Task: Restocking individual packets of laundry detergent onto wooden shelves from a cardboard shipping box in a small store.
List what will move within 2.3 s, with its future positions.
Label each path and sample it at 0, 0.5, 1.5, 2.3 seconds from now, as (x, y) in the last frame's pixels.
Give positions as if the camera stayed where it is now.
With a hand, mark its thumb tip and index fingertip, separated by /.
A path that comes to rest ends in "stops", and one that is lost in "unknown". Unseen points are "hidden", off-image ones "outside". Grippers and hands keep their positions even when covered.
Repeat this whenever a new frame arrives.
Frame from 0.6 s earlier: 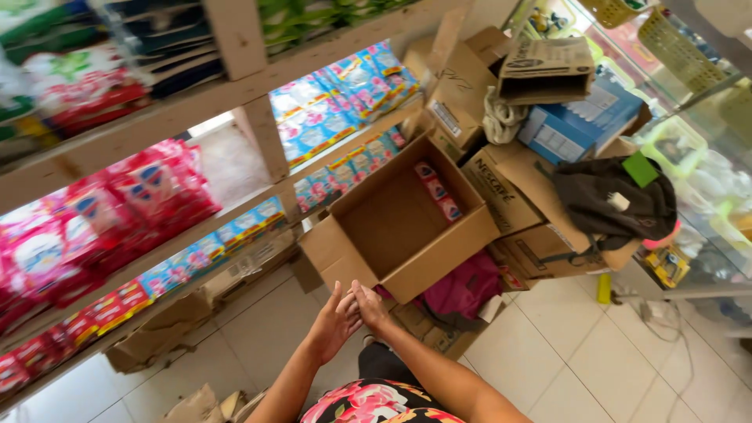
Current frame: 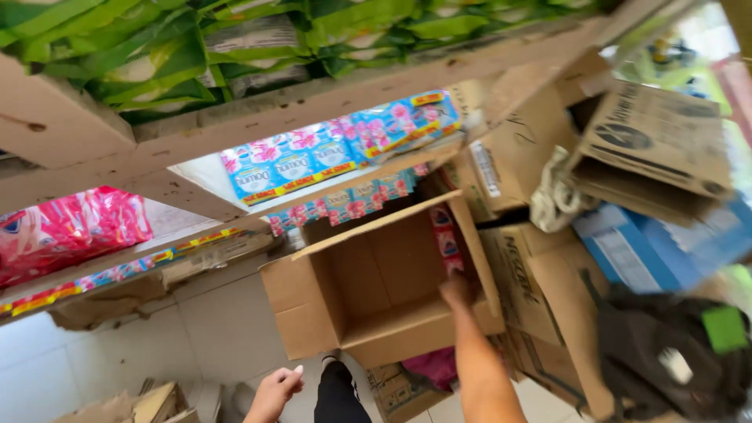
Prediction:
strip of red-pink sachets: (448, 243) (432, 242) outside outside
left hand: (299, 370)/(300, 384) (329, 352)/(324, 364) outside outside
right hand: (424, 279)/(432, 275) (410, 276)/(417, 278) outside outside

